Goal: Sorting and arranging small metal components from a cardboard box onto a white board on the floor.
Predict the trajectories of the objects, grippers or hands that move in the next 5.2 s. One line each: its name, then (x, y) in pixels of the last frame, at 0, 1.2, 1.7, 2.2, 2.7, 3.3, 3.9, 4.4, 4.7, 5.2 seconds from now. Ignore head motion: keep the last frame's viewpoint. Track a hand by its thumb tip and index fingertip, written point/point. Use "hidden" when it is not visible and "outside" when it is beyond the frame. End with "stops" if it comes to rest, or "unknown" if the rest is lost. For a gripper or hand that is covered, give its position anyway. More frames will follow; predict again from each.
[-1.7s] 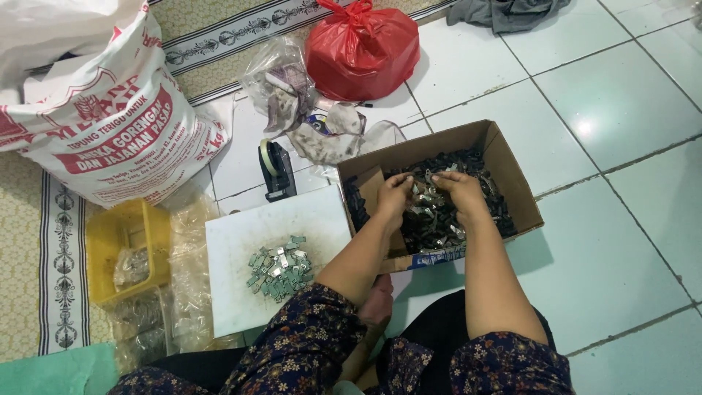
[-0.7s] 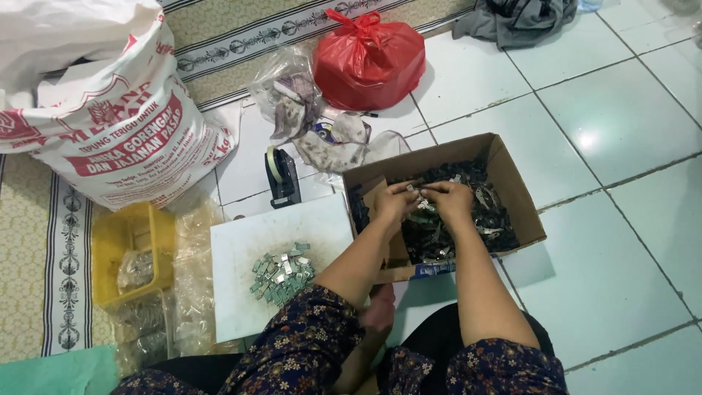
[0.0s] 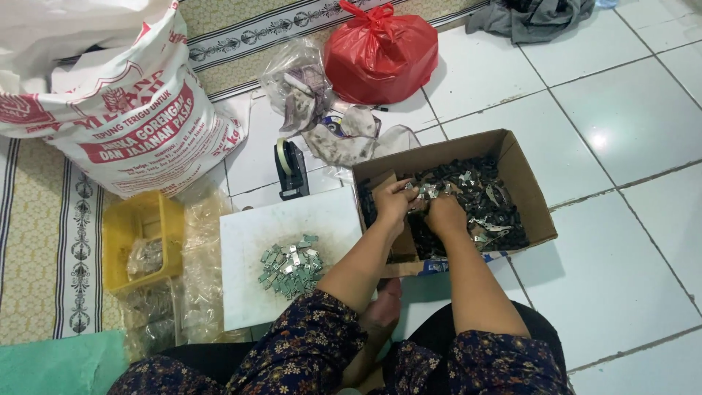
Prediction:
bunch of small metal clips: (423, 191) (433, 190) (435, 190) (434, 195) (311, 252) hidden hidden hidden hidden hidden
left hand: (418, 187)/(410, 181) (435, 197)/(426, 188) (437, 195)/(427, 184) (433, 199)/(425, 186) (313, 262)/(307, 245) (243, 267)/(245, 250) (404, 222)/(406, 211) (414, 217)/(417, 217) (419, 211)/(426, 202) (423, 214)/(427, 210)
right hand: (429, 212)/(436, 208) (439, 194)/(443, 188) (442, 197)/(447, 188) (438, 201)/(443, 188) (316, 261)/(315, 243) (342, 249)/(341, 234) (464, 215)/(469, 205) (462, 211)/(465, 203) (464, 207)/(467, 196) (444, 198)/(444, 191)

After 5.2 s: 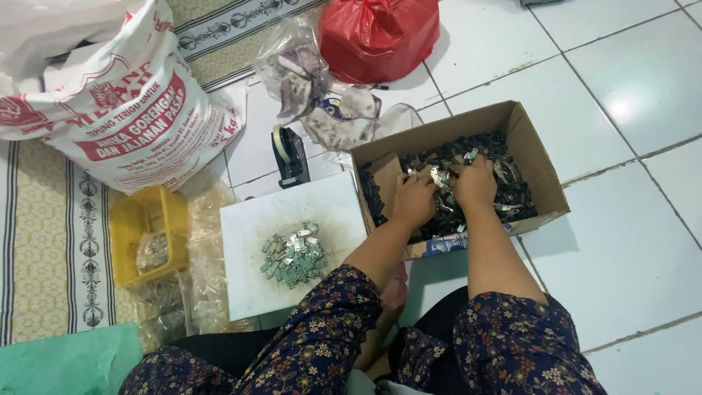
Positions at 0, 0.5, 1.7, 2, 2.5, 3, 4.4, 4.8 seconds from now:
bunch of small metal clips: hidden hidden (453, 169) (438, 183) (425, 217) (404, 240) (275, 268) (278, 265)
left hand: (431, 196)/(435, 192) (435, 174)/(439, 165) (449, 168)/(439, 155) (435, 186)/(428, 171) (428, 215)/(413, 198) (397, 233)/(385, 212) (266, 276)/(256, 265) (263, 271)/(253, 256)
right hand: (453, 178)/(453, 171) (466, 170)/(467, 169) (463, 163)/(468, 163) (445, 183)/(450, 178) (427, 224)/(432, 217) (401, 241)/(405, 238) (286, 267)/(290, 262) (287, 258)/(289, 254)

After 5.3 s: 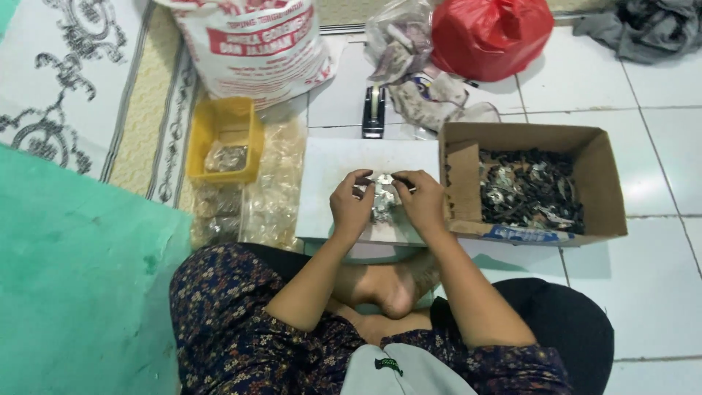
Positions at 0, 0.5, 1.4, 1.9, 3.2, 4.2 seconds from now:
left hand: (372, 187)/(371, 173) (488, 186)/(494, 173) (519, 201)/(521, 181) (510, 193)/(509, 180) (511, 187)/(513, 181) (507, 183)/(512, 179)
right hand: (395, 181)/(395, 175) (570, 197)/(575, 190) (565, 202)/(558, 194) (551, 192)/(552, 175) (538, 189)/(540, 176) (517, 190)/(525, 185)

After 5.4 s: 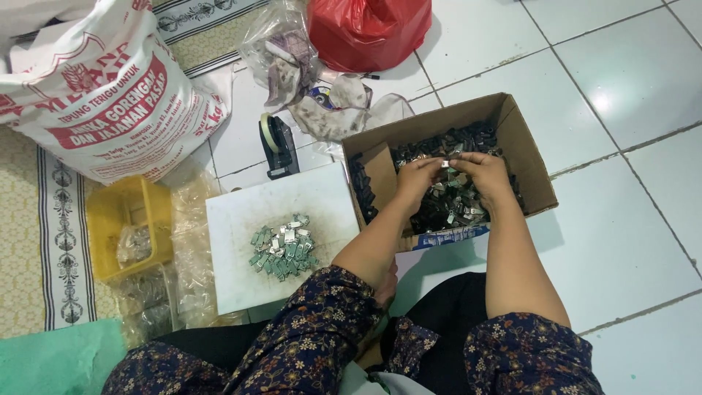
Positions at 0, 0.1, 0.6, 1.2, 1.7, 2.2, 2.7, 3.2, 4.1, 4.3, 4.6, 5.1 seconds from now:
bunch of small metal clips: (445, 163) (449, 164) (434, 174) (427, 186) (427, 190) (311, 246) (257, 261) hidden hidden hidden hidden hidden
left hand: (444, 164)/(443, 159) (448, 167)/(443, 160) (427, 177)/(422, 174) (429, 194)/(421, 186) (435, 198)/(423, 189) (314, 255)/(304, 241) (239, 274)/(243, 260) (282, 241)/(281, 228) (431, 176)/(428, 176) (430, 176)/(424, 175) (427, 180)/(428, 177) (433, 162)/(432, 160)
right hand: (452, 161)/(456, 156) (452, 162)/(457, 158) (446, 177)/(447, 173) (434, 187)/(447, 186) (430, 192)/(436, 182) (319, 249)/(318, 236) (271, 259)/(261, 245) (357, 213)/(349, 197) (458, 178)/(459, 177) (457, 179)/(456, 180) (449, 178)/(455, 179) (449, 169)/(453, 164)

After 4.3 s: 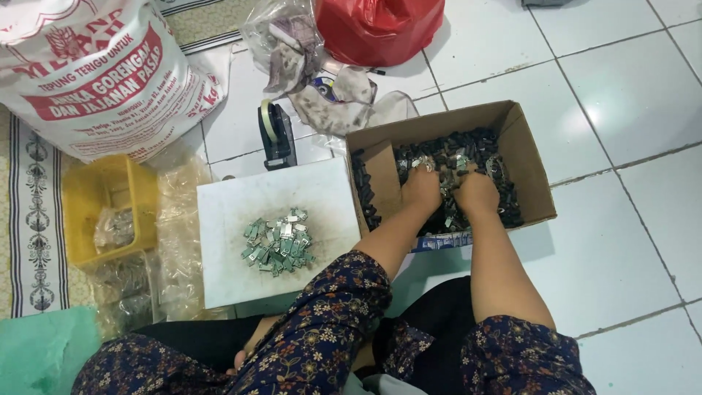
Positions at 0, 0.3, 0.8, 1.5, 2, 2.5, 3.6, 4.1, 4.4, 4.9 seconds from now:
bunch of small metal clips: hidden hidden (449, 174) (449, 175) (447, 180) (363, 217) hidden hidden hidden hidden
left hand: (435, 184)/(428, 182) (433, 188)/(433, 185) (440, 170)/(439, 168) (442, 172)/(434, 168) (443, 180)/(436, 171) (361, 221)/(353, 207) (267, 246)/(260, 224) (399, 213)/(406, 198) (416, 187)/(419, 177) (425, 187)/(428, 182)
right hand: (463, 189)/(461, 190) (455, 188)/(460, 189) (456, 178)/(459, 173) (454, 177)/(460, 167) (445, 190)/(450, 171) (364, 231)/(366, 197) (366, 214)/(365, 196) (475, 191)/(477, 181) (458, 191)/(463, 188) (454, 187)/(461, 182)

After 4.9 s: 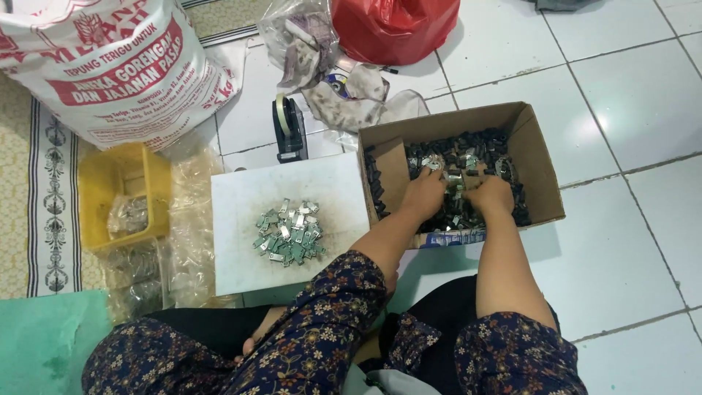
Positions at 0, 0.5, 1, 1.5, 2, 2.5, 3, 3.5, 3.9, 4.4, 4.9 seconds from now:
bunch of small metal clips: hidden hidden hidden hidden (447, 179) (436, 183) (351, 227) (274, 239) hidden hidden hidden
left hand: (440, 192)/(442, 186) (438, 186)/(435, 186) (434, 183)/(434, 185) (434, 184)/(434, 186) (440, 184)/(437, 182) (433, 189)/(428, 180) (351, 232)/(347, 222) (267, 245)/(265, 238) (255, 242)/(254, 230) (367, 212)/(371, 197) (443, 182)/(450, 178)
right hand: (470, 193)/(477, 188) (473, 183)/(472, 179) (459, 184)/(461, 177) (452, 183)/(453, 174) (455, 183)/(459, 177) (439, 188)/(447, 170) (355, 238)/(353, 212) (277, 250)/(273, 229) (298, 227)/(287, 212) (462, 189)/(468, 176) (472, 184)/(470, 177)

